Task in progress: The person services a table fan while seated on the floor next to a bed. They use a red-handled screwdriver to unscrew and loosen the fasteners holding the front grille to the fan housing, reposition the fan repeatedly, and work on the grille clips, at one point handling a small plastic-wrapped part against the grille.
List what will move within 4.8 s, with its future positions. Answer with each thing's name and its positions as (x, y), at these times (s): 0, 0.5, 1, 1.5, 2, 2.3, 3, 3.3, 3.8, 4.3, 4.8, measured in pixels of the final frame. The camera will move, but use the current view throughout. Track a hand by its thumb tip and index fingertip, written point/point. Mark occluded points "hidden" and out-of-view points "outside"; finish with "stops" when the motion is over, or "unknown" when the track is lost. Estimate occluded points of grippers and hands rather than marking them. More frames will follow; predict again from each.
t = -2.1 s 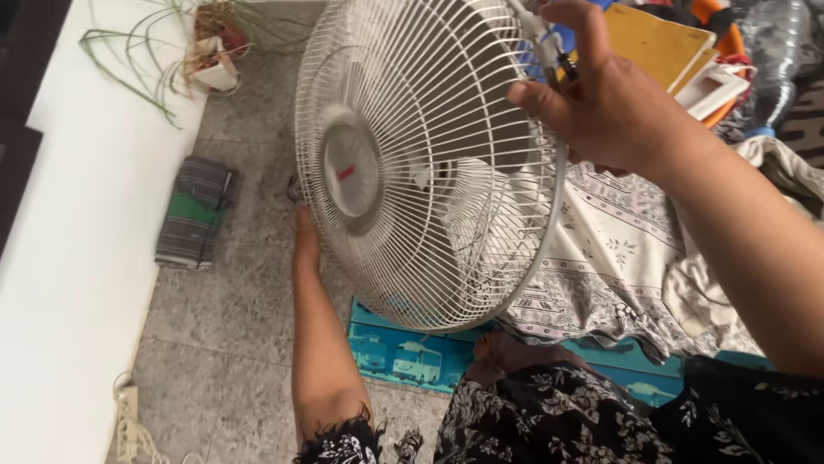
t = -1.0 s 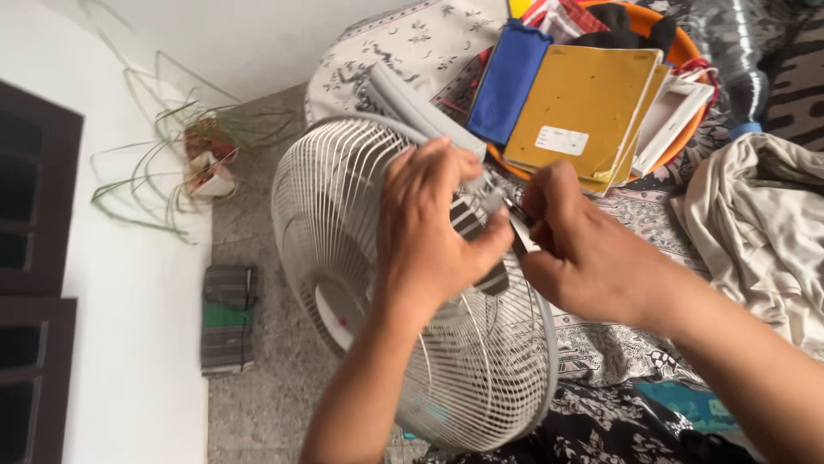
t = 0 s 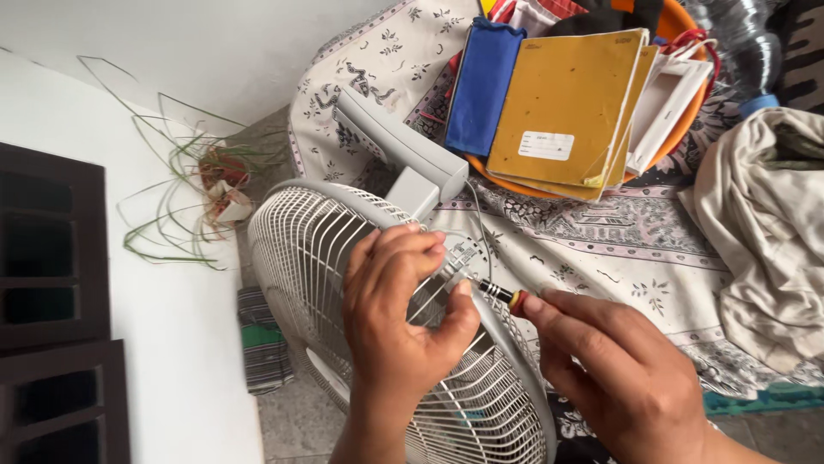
white table fan: (399, 322) (408, 352) (384, 427) (372, 449) (358, 461) outside outside (338, 450) (338, 462) (334, 441) (347, 461)
red-handled screwdriver: (523, 304) (502, 324) (508, 341) (480, 427) (476, 394) (485, 371) (507, 387) (507, 362) (506, 368) (496, 359) (512, 375)
left hand: (462, 284)/(436, 265) (452, 295)/(431, 277) (433, 318)/(406, 305) (433, 339)/(400, 311) (424, 349)/(402, 333) (425, 356)/(403, 339) (437, 378)/(415, 355) (440, 366)/(420, 343) (434, 368)/(416, 343) (422, 342)/(402, 319) (435, 358)/(412, 346)
right hand: (544, 338)/(539, 306) (522, 351)/(515, 328) (509, 367)/(523, 334) (492, 439)/(499, 440) (488, 413)/(512, 421) (498, 375)/(501, 369) (517, 412)/(526, 395) (527, 368)/(516, 368) (513, 390)/(527, 369) (502, 340)/(492, 355) (509, 393)/(506, 361)

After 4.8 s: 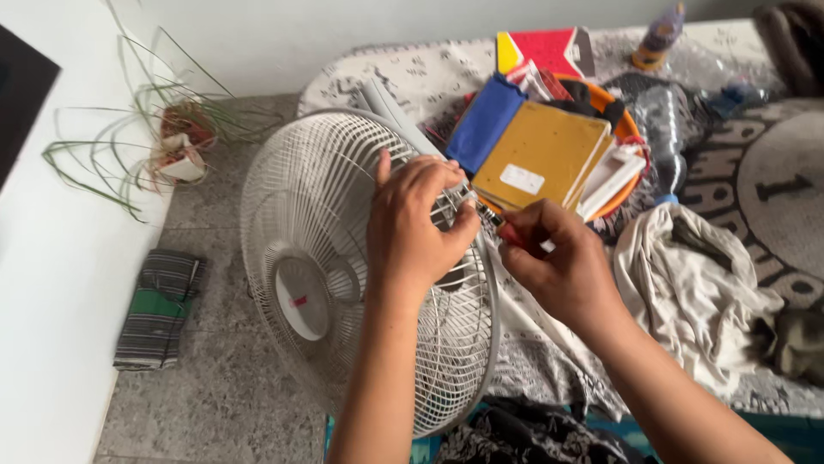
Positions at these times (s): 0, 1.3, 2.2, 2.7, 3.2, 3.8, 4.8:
white table fan: (371, 268) (394, 267) (420, 245) (426, 242) (429, 229) (446, 226) (414, 210)
red-handled screwdriver: (510, 233) (508, 245) (500, 248) (512, 242) (517, 265) (499, 250) (495, 229)
left hand: (467, 201)/(456, 186) (470, 203)/(460, 186) (470, 198)/(465, 180) (474, 205)/(471, 185) (483, 212)/(477, 192) (486, 209)/(477, 183) (481, 227)/(468, 146)
right hand: (503, 248)/(509, 222) (506, 267)/(517, 234) (520, 237)/(502, 244) (512, 268)/(527, 240) (528, 254)/(501, 264) (514, 248)/(496, 246) (499, 243)/(476, 194)

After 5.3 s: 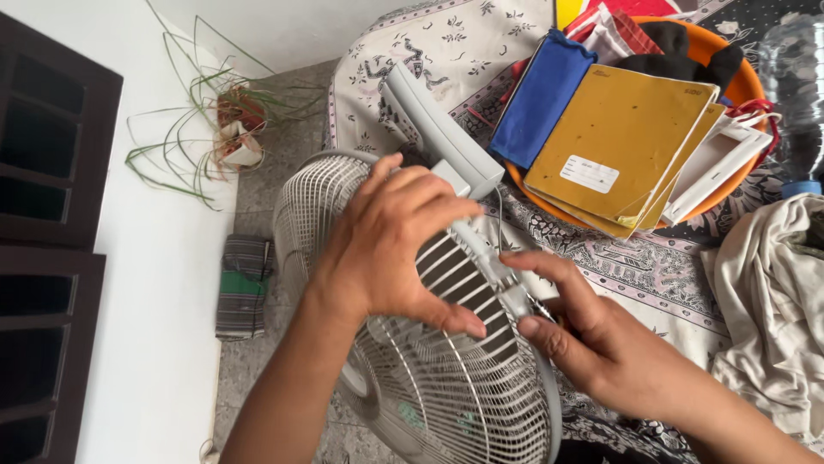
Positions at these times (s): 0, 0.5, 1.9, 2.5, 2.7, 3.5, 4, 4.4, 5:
white table fan: (418, 307) (421, 304) (421, 335) (419, 365) (430, 370) (437, 350) (428, 323) (445, 320) (437, 320)
red-handled screwdriver: (546, 314) (551, 321) (575, 353) (578, 347) (595, 367) (584, 379) (590, 357) (586, 360) (601, 374)
left hand: (480, 345)/(468, 212) (498, 327)/(491, 238) (559, 368)/(512, 268) (550, 346)/(517, 289) (555, 355)/(527, 299) (560, 357)/(529, 287) (549, 337)/(522, 269) (566, 336)/(529, 271) (545, 326)/(531, 271)
right hand: (526, 330)/(509, 263) (534, 337)/(523, 269) (580, 382)/(562, 331) (584, 373)/(575, 330) (596, 403)/(609, 355) (588, 405)/(608, 404) (593, 386)/(583, 357) (589, 372)/(593, 360) (588, 397)/(604, 359)

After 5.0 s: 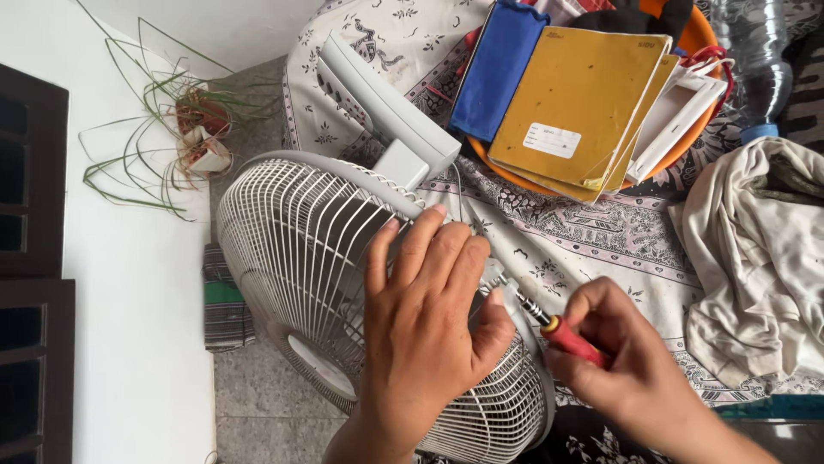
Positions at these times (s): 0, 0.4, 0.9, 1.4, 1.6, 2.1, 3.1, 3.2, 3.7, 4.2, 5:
white table fan: (386, 303) (385, 293) (375, 283) (377, 294) (380, 294) (393, 301) (409, 294) (411, 292) (427, 304) (435, 314) (420, 305)
red-handled screwdriver: (566, 338) (563, 327) (548, 326) (552, 316) (563, 322) (528, 304) (544, 321) (538, 325) (546, 342) (567, 326) (542, 330)
left hand: (497, 296)/(479, 241) (488, 283)/(470, 243) (493, 283)/(472, 250) (507, 293)/(485, 260) (503, 293)/(479, 262) (489, 281)/(464, 250) (506, 289)/(479, 275) stops
right hand: (555, 362)/(569, 322) (551, 338)/(580, 318) (564, 336)/(561, 331) (566, 328)/(557, 306) (555, 343)/(563, 305) (544, 310)/(532, 296) (553, 344)/(565, 336) (556, 332)/(565, 320) (556, 311)/(544, 308) (573, 353)/(602, 331) (540, 350)/(560, 330)

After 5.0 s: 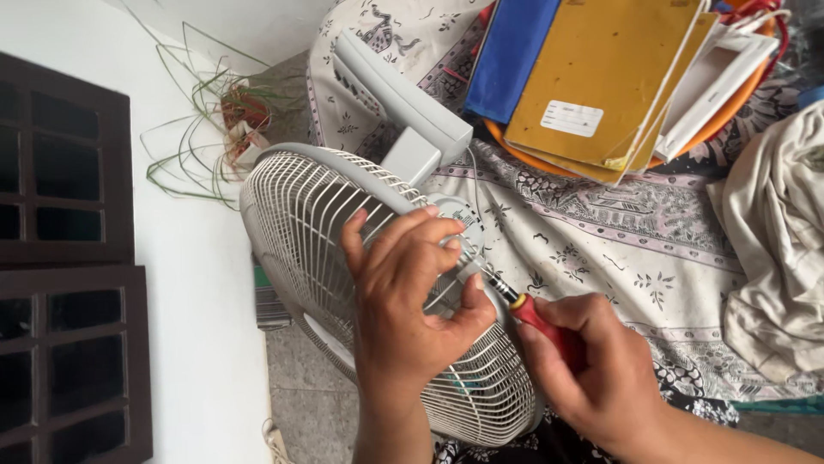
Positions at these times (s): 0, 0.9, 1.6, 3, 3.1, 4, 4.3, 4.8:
white table fan: (393, 287) (389, 284) (384, 291) (379, 295) (379, 294) (380, 311) stops
red-handled screwdriver: (530, 313) (532, 301) (533, 311) (538, 311) (539, 307) (532, 297) (548, 306) (549, 308)
right hand: (528, 334)/(548, 314) (533, 322)/(549, 298) (526, 341)/(535, 299) (533, 338)/(539, 302) (532, 332)/(548, 307) (547, 314)/(544, 299) (546, 329)/(556, 311) (547, 333)/(555, 311)

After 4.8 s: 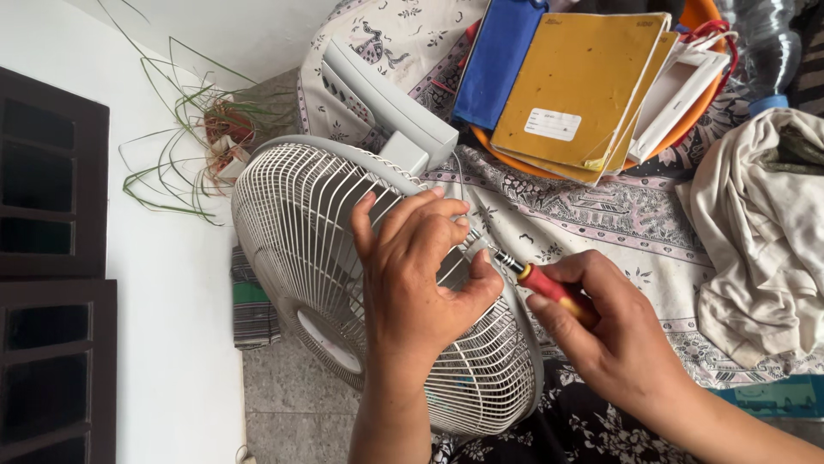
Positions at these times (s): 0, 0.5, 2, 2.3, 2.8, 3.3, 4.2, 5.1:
red-handled screwdriver: (543, 284) (544, 282) (544, 294) (532, 282) (532, 286) (529, 290) (572, 257) hidden
left hand: (481, 254)/(460, 240) (482, 254)/(461, 239) (488, 262)/(465, 244) (487, 258)/(466, 243) (486, 256)/(465, 241) (486, 256)/(463, 243) (485, 252)/(447, 184) (288, 313)/(258, 299)
right hand: (542, 307)/(549, 287) (547, 302)/(558, 286) (539, 319)/(542, 288) (550, 291)/(528, 294) (556, 285)/(539, 297) (546, 290)/(535, 296) (551, 265)/(554, 232) (489, 236)/(468, 213)

